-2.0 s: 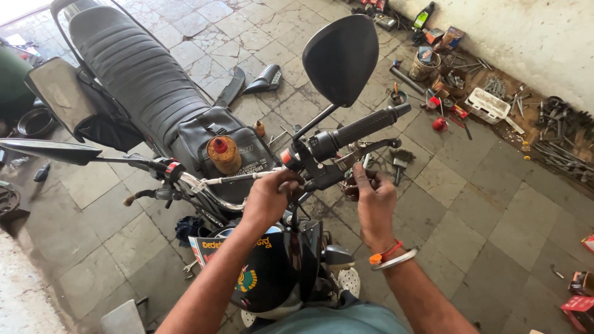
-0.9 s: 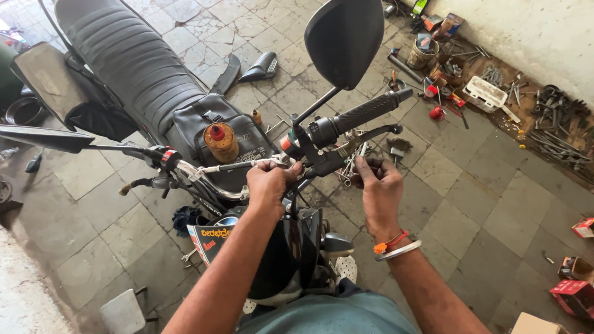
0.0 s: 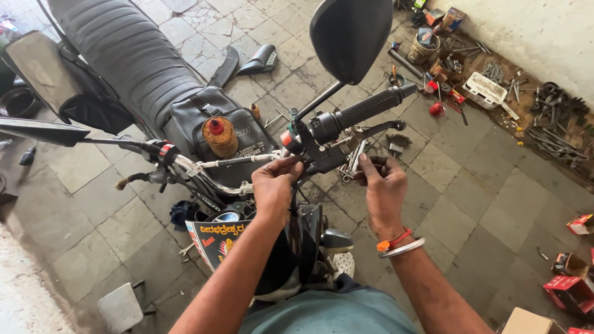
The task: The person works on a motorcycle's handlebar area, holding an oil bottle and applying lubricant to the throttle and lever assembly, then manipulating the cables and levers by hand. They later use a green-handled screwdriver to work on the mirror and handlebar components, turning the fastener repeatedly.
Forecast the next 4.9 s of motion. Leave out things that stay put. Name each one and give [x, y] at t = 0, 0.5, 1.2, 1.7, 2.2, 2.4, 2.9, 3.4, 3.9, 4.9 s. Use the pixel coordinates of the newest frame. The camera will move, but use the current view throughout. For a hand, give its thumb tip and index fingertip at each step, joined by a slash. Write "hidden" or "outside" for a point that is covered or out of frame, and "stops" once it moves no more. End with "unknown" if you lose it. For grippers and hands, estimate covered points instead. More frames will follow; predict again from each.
small black part: [379, 165] [379, 165] [379, 166] [379, 167] [379, 167] [379, 168] [378, 168] [379, 168] [377, 169] [386, 175]
left hand: [300, 165]/[299, 157] [304, 164]/[304, 162] [302, 163]/[303, 160] [300, 162]/[300, 158] [301, 161]/[301, 157] [300, 159]/[299, 156] [301, 160]/[300, 156] [300, 161]/[298, 158] [304, 161]/[303, 157] [305, 153]/[298, 160]
right hand: [364, 158]/[364, 162] [364, 157]/[363, 161] [365, 158]/[363, 161] [365, 159]/[364, 163] [365, 159]/[364, 163] [365, 159]/[363, 164] [365, 160]/[363, 165] [365, 160]/[363, 164] [363, 161]/[362, 165] [372, 165]/[373, 170]

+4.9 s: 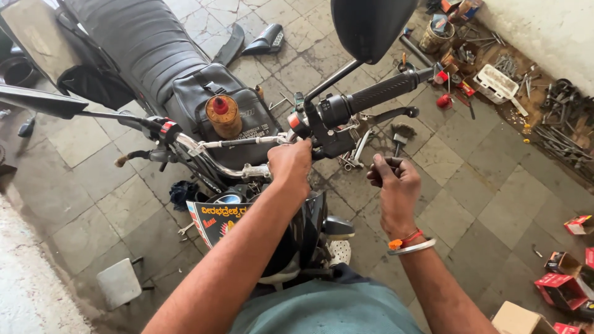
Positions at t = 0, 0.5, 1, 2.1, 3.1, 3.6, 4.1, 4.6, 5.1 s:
motorcycle handlebar with mirrors: [239, 142] [239, 142] [239, 142] [234, 155] [255, 144] [248, 150] [212, 192] [66, 220] [208, 129]
orange oil bottle with red cap: [224, 116] [224, 116] [201, 120] [217, 117] [199, 110] stops
small black part: [393, 168] [372, 181] hidden hidden hidden [457, 213] [457, 212] [432, 216] [408, 231]
left hand: [311, 140]/[303, 148] [294, 157]/[288, 161] [137, 176]/[112, 143] [188, 262]/[188, 275] [304, 294]/[302, 277] [334, 330]/[293, 279] [270, 317]/[252, 316] outside [189, 230]/[162, 229]
right hand: [379, 157]/[379, 162] [352, 172]/[358, 174] [187, 123]/[206, 80] [220, 121]/[225, 94] [246, 119]/[256, 78] [439, 210]/[443, 204] [442, 213]/[442, 207] [424, 218]/[424, 213] [399, 233]/[399, 229]

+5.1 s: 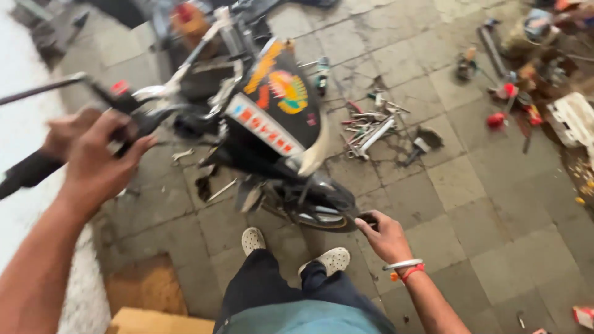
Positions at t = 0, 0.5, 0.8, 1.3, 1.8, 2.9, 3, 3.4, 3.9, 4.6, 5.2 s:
green-handled screwdriver: hidden hidden hidden hidden hidden outside [151, 329] [236, 225] outside outside [166, 0]
motorcycle handlebar with mirrors: [195, 56] [188, 58] [183, 59] [172, 62] [172, 62] [172, 62] [172, 62] [172, 62] [176, 67] [203, 74] [190, 31]
small black part: [368, 221] [247, 238] hidden hidden hidden hidden hidden hidden hidden hidden hidden
right hand: [358, 219]/[362, 217] [238, 253]/[243, 235] [204, 287]/[213, 273] [225, 329]/[228, 314] [229, 330]/[230, 315] [212, 309]/[212, 299] [213, 300]/[206, 284] [239, 223]/[241, 173] outside [67, 21]/outside outside

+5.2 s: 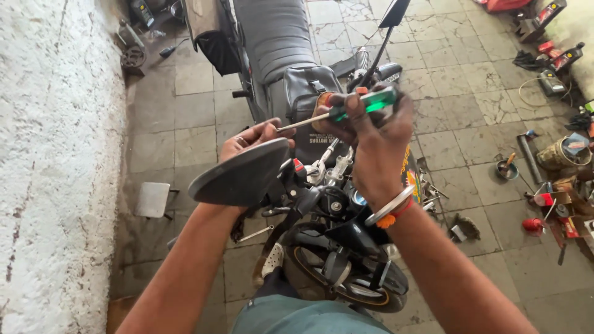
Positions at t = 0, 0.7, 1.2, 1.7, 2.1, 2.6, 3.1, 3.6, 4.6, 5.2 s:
green-handled screwdriver: [343, 110] [281, 139] [289, 145] [364, 153] [354, 141] [349, 143] [330, 137] [345, 142] [305, 113] [300, 122]
left hand: [268, 127]/[275, 121] [270, 112]/[278, 123] [267, 117]/[265, 113] [305, 107]/[312, 105] [319, 128]/[325, 120] [318, 131]/[321, 126] [321, 135]/[323, 129] [297, 129]/[304, 125] [273, 164]/[277, 160] [275, 164]/[280, 155]
right hand: [350, 97]/[369, 94] [292, 149]/[303, 143] [292, 156]/[301, 164] [373, 160]/[366, 141] [354, 144]/[352, 135] [338, 141]/[345, 134] [329, 146]/[336, 135] [341, 145]/[350, 132] [301, 107]/[304, 72] [309, 113]/[296, 94]

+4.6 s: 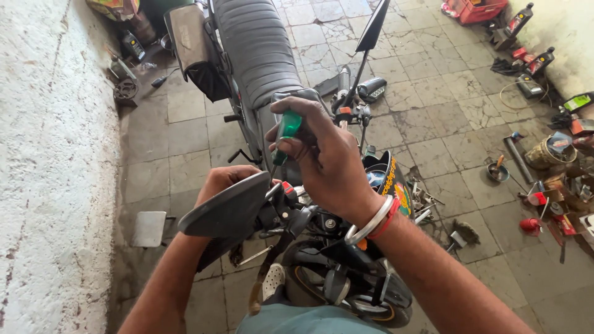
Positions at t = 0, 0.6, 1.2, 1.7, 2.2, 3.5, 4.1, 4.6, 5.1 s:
green-handled screwdriver: [283, 144] [279, 154] [282, 172] [277, 173] [271, 174] [282, 159] [278, 160] [279, 161] [274, 157]
left hand: [262, 191]/[266, 187] [264, 191]/[268, 182] [288, 235]/[268, 205] [279, 230]/[266, 214] [282, 226]/[267, 199] [248, 218]/[254, 200] [245, 218]/[251, 206] stops
right hand: [279, 138]/[278, 106] [288, 143]/[273, 128] [288, 131]/[277, 164] [267, 144]/[258, 176] [289, 130]/[285, 158] [303, 134]/[286, 116] [295, 140]/[279, 119] [289, 137]/[277, 116] [276, 139]/[264, 114]

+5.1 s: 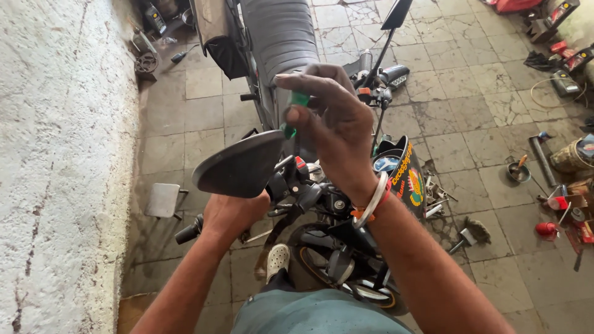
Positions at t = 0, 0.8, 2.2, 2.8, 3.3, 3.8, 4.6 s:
green-handled screwdriver: [291, 125] [291, 126] [301, 134] [303, 129] [298, 125] [299, 124] [294, 130]
motorcycle handlebar with mirrors: [334, 146] [333, 147] [348, 144] [339, 143] [342, 143] [343, 141] [347, 141]
left hand: [256, 187]/[261, 182] [261, 180]/[262, 180] [246, 187]/[258, 176] [215, 204]/[206, 208] [224, 207]/[218, 204] [230, 208]/[218, 215] [245, 192]/[237, 197]

